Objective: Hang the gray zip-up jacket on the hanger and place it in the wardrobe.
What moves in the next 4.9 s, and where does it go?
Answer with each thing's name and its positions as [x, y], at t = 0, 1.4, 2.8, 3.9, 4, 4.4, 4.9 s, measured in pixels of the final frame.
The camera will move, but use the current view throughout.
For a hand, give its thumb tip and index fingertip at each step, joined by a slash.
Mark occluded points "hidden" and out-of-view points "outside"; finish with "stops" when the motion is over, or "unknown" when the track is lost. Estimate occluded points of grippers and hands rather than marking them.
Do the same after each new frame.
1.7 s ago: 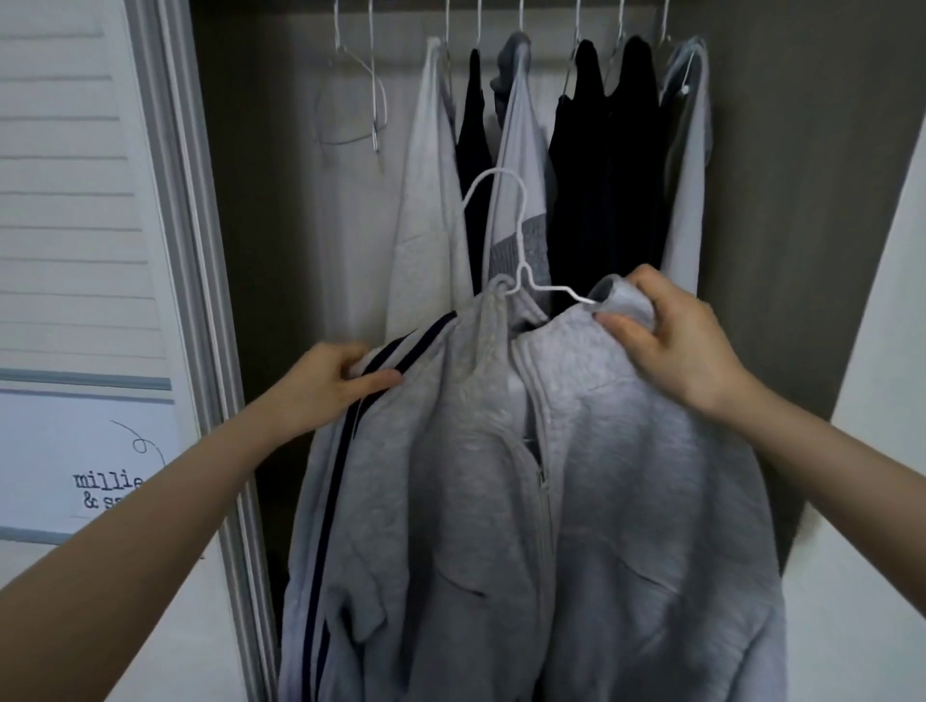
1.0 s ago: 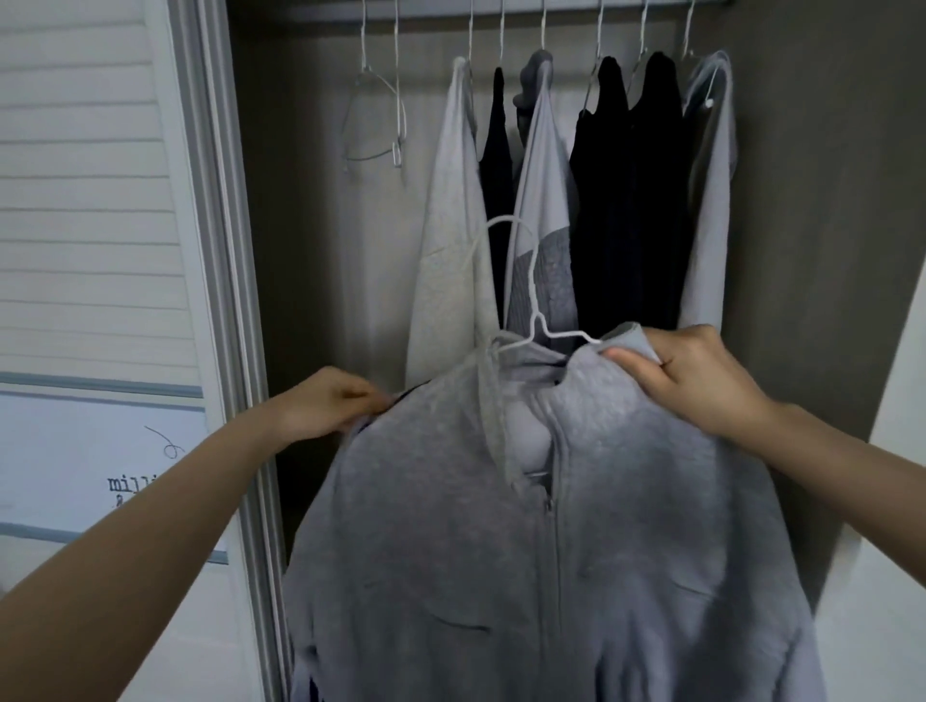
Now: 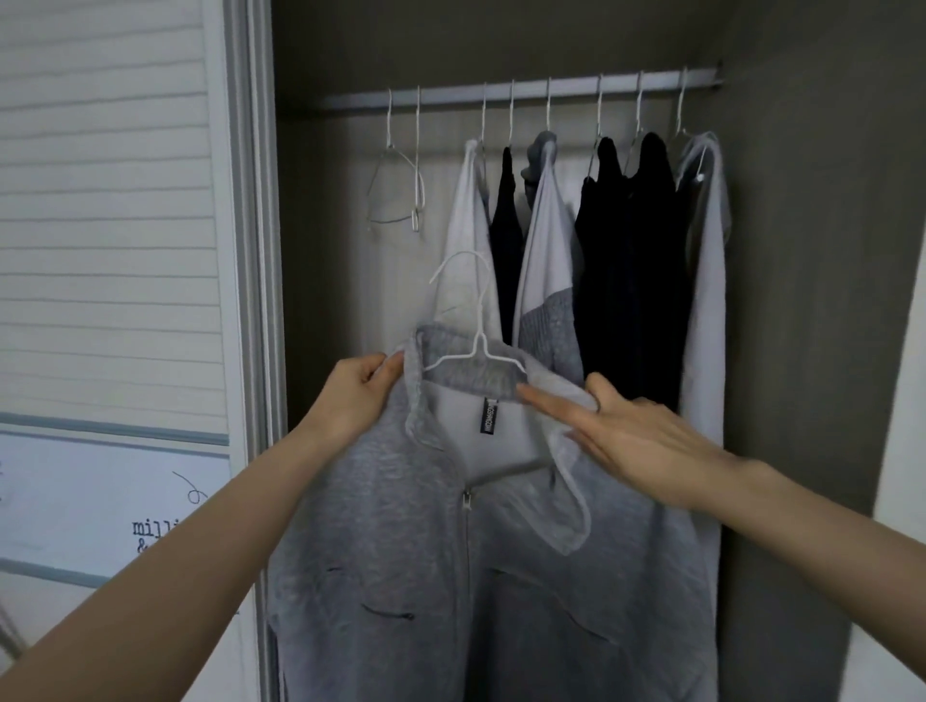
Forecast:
gray zip-up jacket with navy stripes: [489, 528] [413, 360] [480, 330] [425, 281] [425, 284] [408, 319] [384, 392]
white wire hanger: [479, 343] [446, 121] [491, 129] [441, 119] [440, 121] [432, 127] [432, 127]
left hand: [403, 350]/[394, 396] [460, 364]/[438, 264] [503, 316]/[455, 213] [418, 296]/[433, 250] [418, 305]/[428, 257] [374, 336]/[376, 275] [357, 437]/[348, 392]
right hand: [562, 436]/[527, 383] [449, 187]/[453, 192] [513, 172]/[520, 161] [437, 160]/[438, 147] [438, 169]/[444, 146] [395, 233]/[404, 211] [373, 356]/[373, 319]

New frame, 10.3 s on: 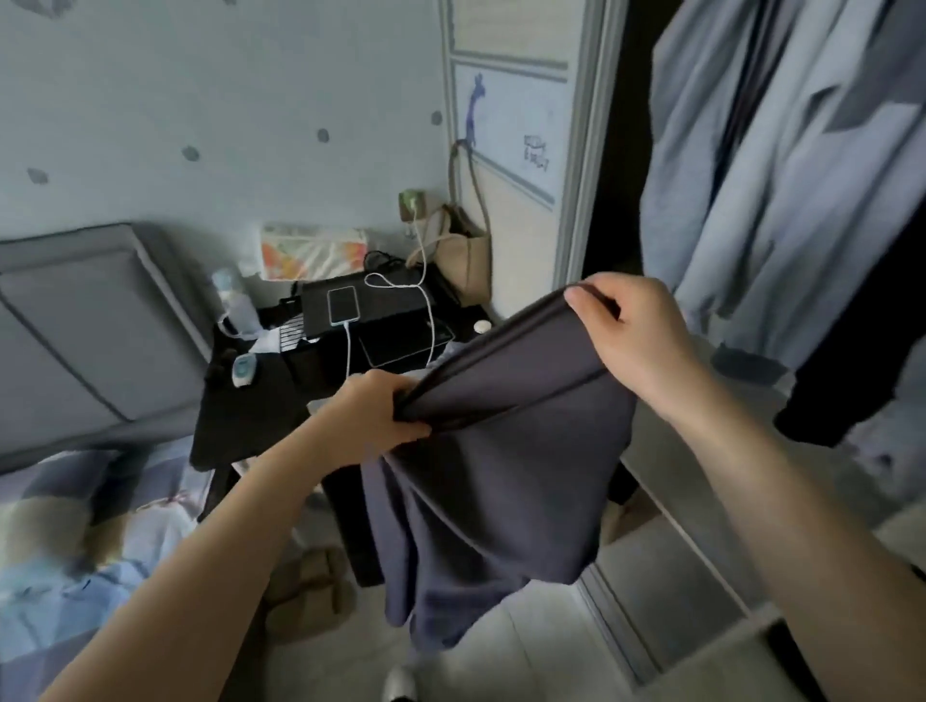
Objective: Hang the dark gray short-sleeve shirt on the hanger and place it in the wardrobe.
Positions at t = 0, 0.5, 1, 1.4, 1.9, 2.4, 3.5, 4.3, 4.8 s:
dark gray short-sleeve shirt: [499, 463] [581, 358] [568, 245] [569, 226] [536, 231] [516, 245] [589, 257] [577, 209] [588, 141]
left hand: [427, 429]/[431, 406] [518, 291]/[518, 293] [578, 284]/[586, 258] [554, 198]/[569, 206] [568, 132]/[577, 154] [550, 157]/[554, 183] [554, 231]/[560, 240] [524, 187]/[527, 189] [619, 98]/[628, 103]
right hand: [570, 284]/[579, 314] [692, 195]/[679, 213] [694, 86]/[678, 83] [716, 121]/[741, 86] [581, 242]/[578, 201] [590, 186]/[569, 203] [770, 145]/[751, 155] [735, 128]/[745, 128] [671, 199]/[692, 219]

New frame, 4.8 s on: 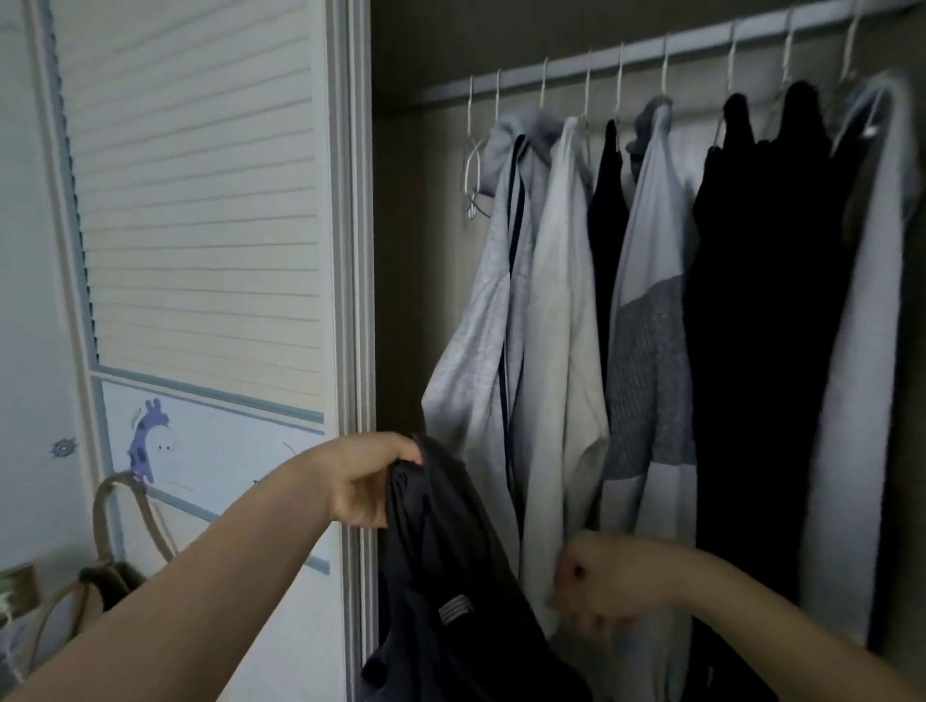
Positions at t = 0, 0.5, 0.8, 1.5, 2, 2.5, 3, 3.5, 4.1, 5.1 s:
dark gray short-sleeve shirt: [456, 593] [393, 452] [437, 393] [427, 389] [422, 391] [420, 386] [457, 334] [441, 336] [439, 332] [382, 465]
white wire hanger: [480, 156] [480, 156] [480, 164] [475, 162] [469, 146] [471, 141] [474, 139] [486, 143] [490, 114] [557, 133]
white wire hanger: [469, 156] [469, 156] [469, 156] [469, 156] [469, 156] [469, 156] [469, 156] [473, 149] [469, 144] [444, 167]
left hand: [435, 485]/[448, 491] [403, 398]/[398, 400] [437, 296]/[432, 309] [434, 318]/[429, 329] [432, 328]/[425, 334] [432, 335]/[426, 340] [458, 203]/[460, 215] [476, 184]/[475, 184] [469, 183]/[457, 198] [399, 314]/[385, 313]
right hand: [548, 603]/[587, 628] [451, 166]/[450, 169] [469, 125]/[476, 129] [462, 157]/[477, 164] [450, 121]/[459, 120] [447, 107]/[445, 129] [464, 121]/[454, 135] [474, 132]/[466, 140] [492, 110]/[482, 107] [656, 85]/[649, 80]

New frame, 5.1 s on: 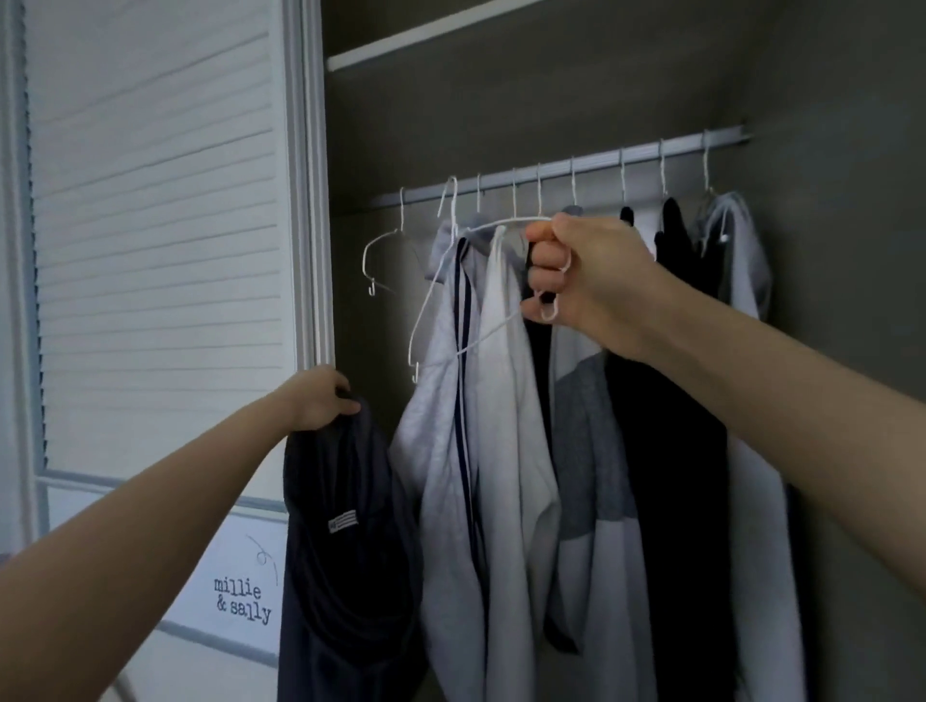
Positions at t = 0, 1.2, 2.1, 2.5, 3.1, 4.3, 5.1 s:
dark gray short-sleeve shirt: [347, 550] [428, 596] [355, 645] [376, 682] [434, 665] [449, 623] [454, 517]
white wire hanger: [470, 275] [498, 403] [361, 445] [432, 479] [448, 459] [435, 412] [382, 333]
left hand: [359, 401]/[345, 401] [442, 370]/[433, 391] [351, 399]/[300, 454] [429, 467]/[386, 489] [357, 469]/[364, 488] [338, 457]/[335, 479] [297, 410]/[305, 416]
right hand: [544, 231]/[534, 233] [710, 421]/[688, 459] [535, 628]/[534, 615] [490, 510]/[494, 524] [557, 501]/[566, 514] [603, 473]/[607, 415] [539, 364]/[506, 366]

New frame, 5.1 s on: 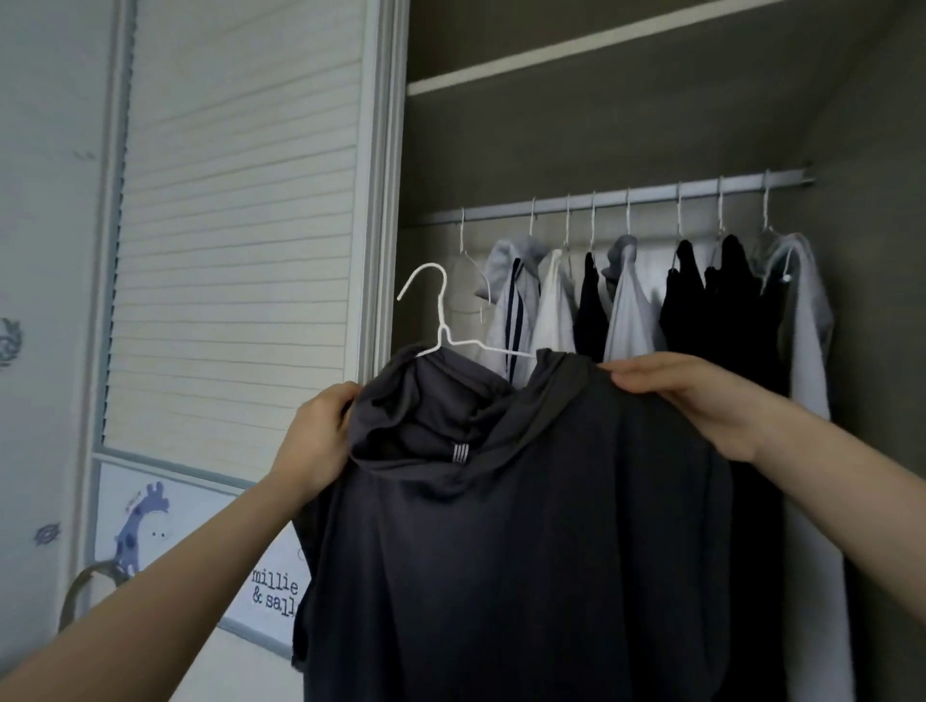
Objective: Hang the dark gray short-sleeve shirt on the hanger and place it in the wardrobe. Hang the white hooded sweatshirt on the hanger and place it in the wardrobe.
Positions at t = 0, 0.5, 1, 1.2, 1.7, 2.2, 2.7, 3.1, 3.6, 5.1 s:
dark gray short-sleeve shirt: [514, 528] [551, 466] [440, 408] [438, 390] [459, 331] [451, 359] [439, 414] [439, 414] [439, 414] hidden
white wire hanger: [449, 343] [540, 274] [497, 229] [499, 222] [492, 194] [486, 237] [484, 235] [484, 235] [484, 235] hidden
left hand: [361, 410]/[368, 417] [414, 418]/[426, 389] [430, 346]/[461, 361] [449, 353]/[449, 341] [446, 358]/[447, 304] [445, 366]/[444, 339] [435, 419]/[429, 391] [426, 484]/[421, 445] [393, 635]/[411, 608] unknown
right hand: [611, 386]/[575, 385] [648, 284]/[605, 301] [440, 234]/[442, 258] [435, 223]/[445, 240] [440, 218]/[454, 218] [441, 283]/[463, 266] [429, 331]/[435, 283] [454, 422]/[451, 370] [466, 574]/[466, 497] unknown

